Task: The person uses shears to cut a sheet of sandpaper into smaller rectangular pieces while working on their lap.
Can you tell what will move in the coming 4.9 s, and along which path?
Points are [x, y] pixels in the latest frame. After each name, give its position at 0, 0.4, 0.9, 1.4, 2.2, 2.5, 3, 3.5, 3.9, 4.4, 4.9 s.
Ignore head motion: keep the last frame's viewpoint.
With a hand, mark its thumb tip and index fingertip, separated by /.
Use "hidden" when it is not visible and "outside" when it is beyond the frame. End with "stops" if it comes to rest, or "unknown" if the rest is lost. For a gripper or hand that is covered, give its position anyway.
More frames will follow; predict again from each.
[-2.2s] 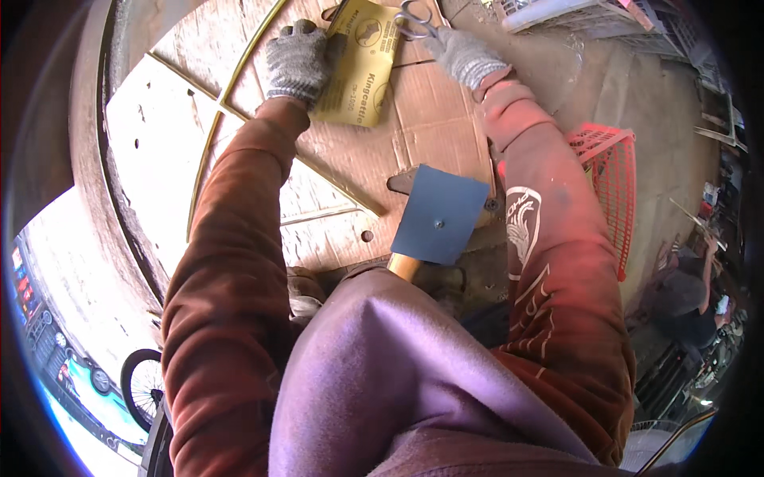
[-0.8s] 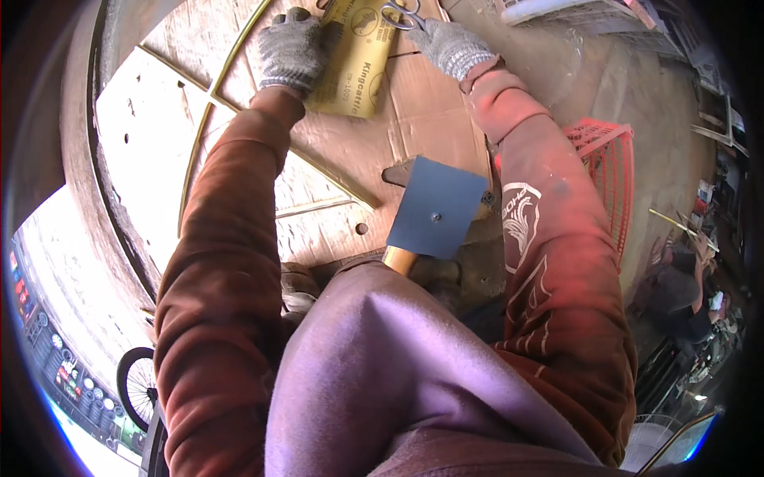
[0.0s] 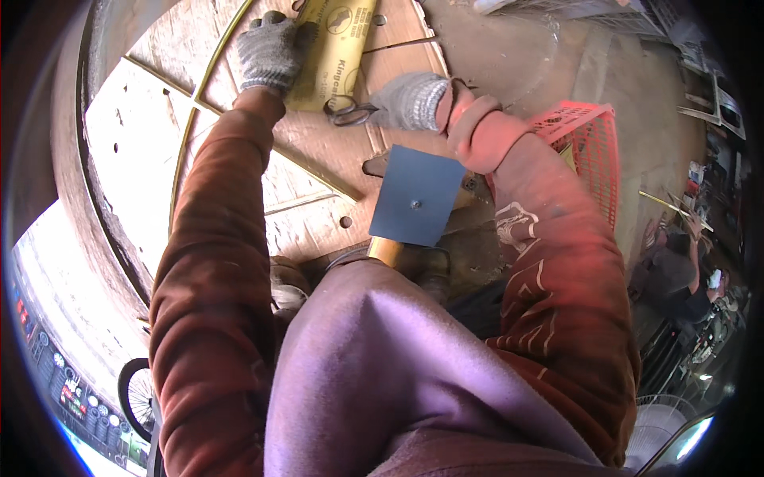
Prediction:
metal shears: [361, 111] [548, 68] [447, 418] [390, 421] outside outside outside outside outside [515, 444] [451, 410]
yellow sandpaper sheet: [332, 50] outside [549, 326] [284, 214] hidden [64, 344] [79, 398] outside [130, 413] [547, 378] [435, 389]
left hand: [312, 29]/[293, 28] outside [486, 355]/[604, 312] [74, 306]/[116, 167] unknown
right hand: [372, 116]/[378, 106] [573, 90]/[569, 47] [460, 415]/[464, 426] [405, 440]/[384, 409] outside outside outside outside outside [480, 462]/[483, 454] [438, 431]/[436, 425]

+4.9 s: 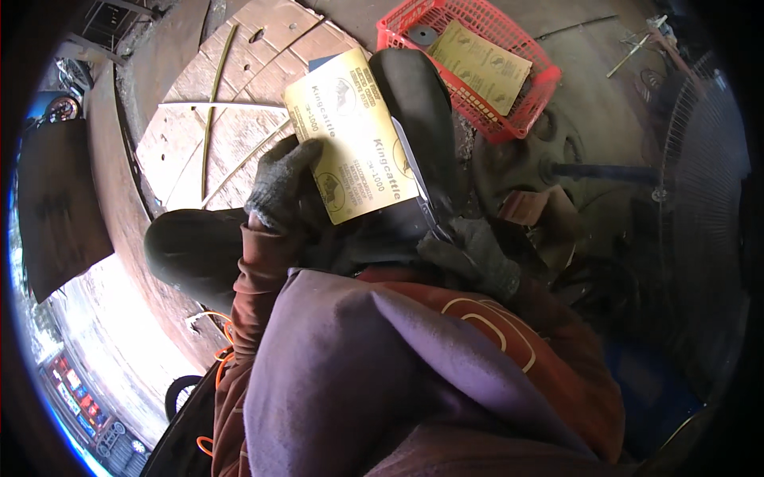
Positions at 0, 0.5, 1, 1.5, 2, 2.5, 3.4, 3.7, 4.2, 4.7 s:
metal shears: [424, 205] [560, 174] [430, 196] [433, 188] [429, 184] [434, 169] [424, 145] [423, 149] [413, 123] [404, 106]
yellow sandpaper sheet: [352, 137] [492, 63] [410, 115] [413, 122] [410, 123] [411, 127] [401, 135] [404, 136] [402, 138] [397, 141]
left hand: [321, 139]/[334, 134] [439, 6]/outside [362, 54]/[331, 34] [382, 38]/[389, 47] [373, 42]/[379, 51] [383, 40]/[387, 47] [377, 62]/[388, 51] [376, 63]/[387, 51] [379, 71]/[385, 59] [379, 68]/[378, 74]
right hand: [425, 245]/[431, 252] [531, 223]/[530, 221] [420, 239]/[429, 248] [420, 229]/[437, 226] [417, 224]/[432, 230] [433, 212]/[446, 222] [421, 186]/[435, 197] [413, 192]/[430, 199] [411, 166]/[423, 174] [407, 143]/[414, 158]

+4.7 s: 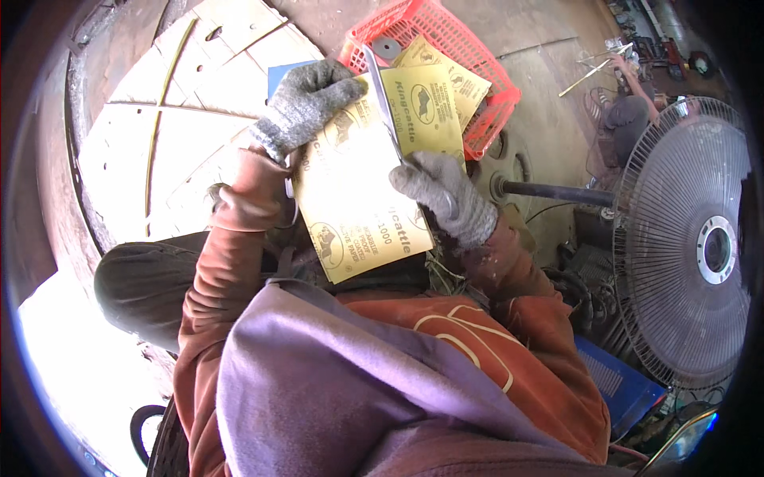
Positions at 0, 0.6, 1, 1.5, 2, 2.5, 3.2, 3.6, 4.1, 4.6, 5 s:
metal shears: [393, 137] [381, 116] [381, 120] [374, 113] [351, 115] [340, 137] [376, 242] stops
yellow sandpaper sheet: [370, 167] [369, 169] [363, 171] [358, 176] [305, 116] [408, 134] [398, 107] [410, 114] [410, 120] [436, 161] [378, 161]
left hand: [360, 87]/[356, 93] [355, 91]/[353, 95] [354, 91]/[354, 94] [345, 89]/[345, 94] [279, 18]/[306, 3] [421, 74]/[413, 69] [334, 55]/[323, 53] [333, 78]/[329, 44] [317, 98]/[318, 81] [372, 126]/[362, 102] [424, 165]/[417, 119]
right hand: [391, 176]/[389, 187] [381, 151]/[376, 171] [377, 151]/[373, 165] [370, 137]/[370, 152] [362, 140]/[360, 153] [369, 168]/[359, 149] [420, 260]/[416, 234] [462, 168]/[490, 119] [461, 143]/[521, 88] [479, 152]/[528, 87] [428, 164]/[434, 70]

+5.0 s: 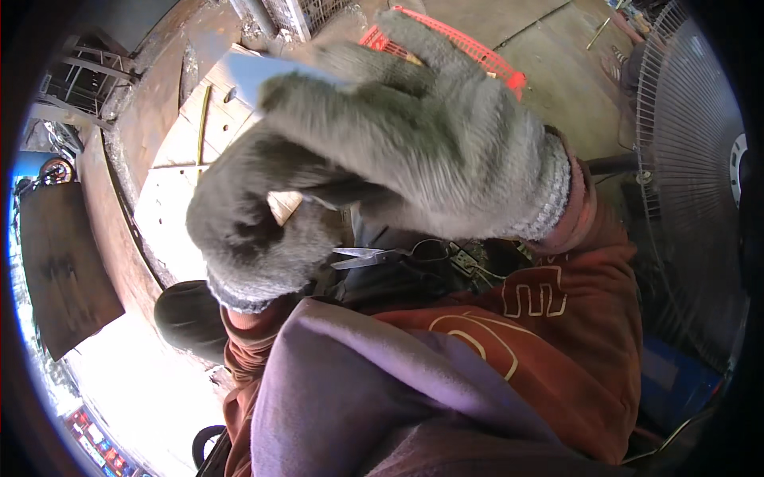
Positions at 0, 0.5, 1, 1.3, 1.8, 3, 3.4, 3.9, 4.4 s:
yellow sandpaper sheet: [292, 191] [373, 150] [370, 187] [380, 269] [389, 299] [322, 126] [333, 129] [342, 119] [328, 234]
left hand: [327, 184]/[312, 150] [279, 157]/[279, 138] [300, 168]/[279, 125] [314, 238]/[315, 218] [312, 269]/[309, 252] [270, 153]/[275, 134] [307, 125]/[295, 93] [320, 134]/[327, 122] [266, 133]/[325, 145]
right hand: [372, 177]/[294, 112] [458, 133]/[453, 106] [419, 173]/[427, 119] [433, 233]/[425, 198] [436, 268]/[428, 235] [400, 109]/[383, 103] [405, 98]/[395, 94] [372, 91]/[363, 88] [370, 213]/[347, 206]

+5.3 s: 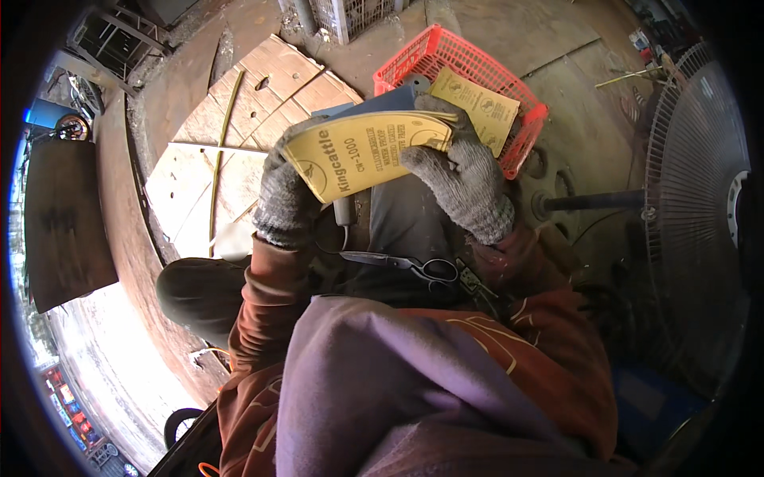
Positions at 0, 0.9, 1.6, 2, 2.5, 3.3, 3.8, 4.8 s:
metal shears: [403, 264] [403, 264] [403, 264] [403, 264] [403, 264] [403, 264] [384, 264] [242, 208]
yellow sandpaper sheet: [364, 145] [361, 152] [355, 164] [352, 140] [361, 150] [308, 111] [276, 123] [280, 113]
left hand: [324, 154]/[327, 129] [313, 153]/[322, 128] [355, 140]/[359, 134] [340, 117]/[347, 110] [350, 123]/[355, 117] [274, 94]/[287, 95] [246, 121]/[264, 110] [243, 112]/[263, 96]
right hand: [403, 157]/[411, 127] [394, 163]/[396, 160] [388, 150]/[392, 124] [374, 153]/[385, 161] [383, 98]/[396, 106] [415, 249]/[422, 232] [441, 283]/[437, 267] [355, 204]/[336, 223]

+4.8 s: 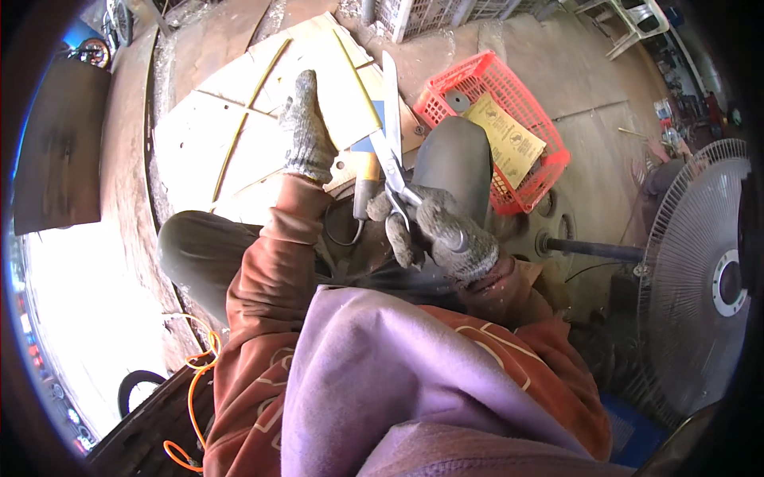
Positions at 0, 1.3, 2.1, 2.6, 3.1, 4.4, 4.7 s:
metal shears: [393, 173] [392, 166] [468, 223] [447, 227] [461, 225] [443, 233] [441, 232]
yellow sandpaper sheet: [337, 89] [345, 96] [447, 150] [448, 160] [455, 161] [434, 172] [434, 173]
left hand: [300, 77]/[323, 67] [322, 81]/[348, 76] [417, 113]/[422, 109] [426, 213]/[446, 163] [435, 214]/[452, 193] [392, 156]/[405, 153] [384, 157]/[405, 149]
right hand: [420, 202]/[383, 215] [410, 189]/[383, 210] [445, 265]/[447, 266] [431, 266]/[435, 271] [443, 261]/[448, 270] [430, 267]/[429, 272] [428, 270]/[430, 273]

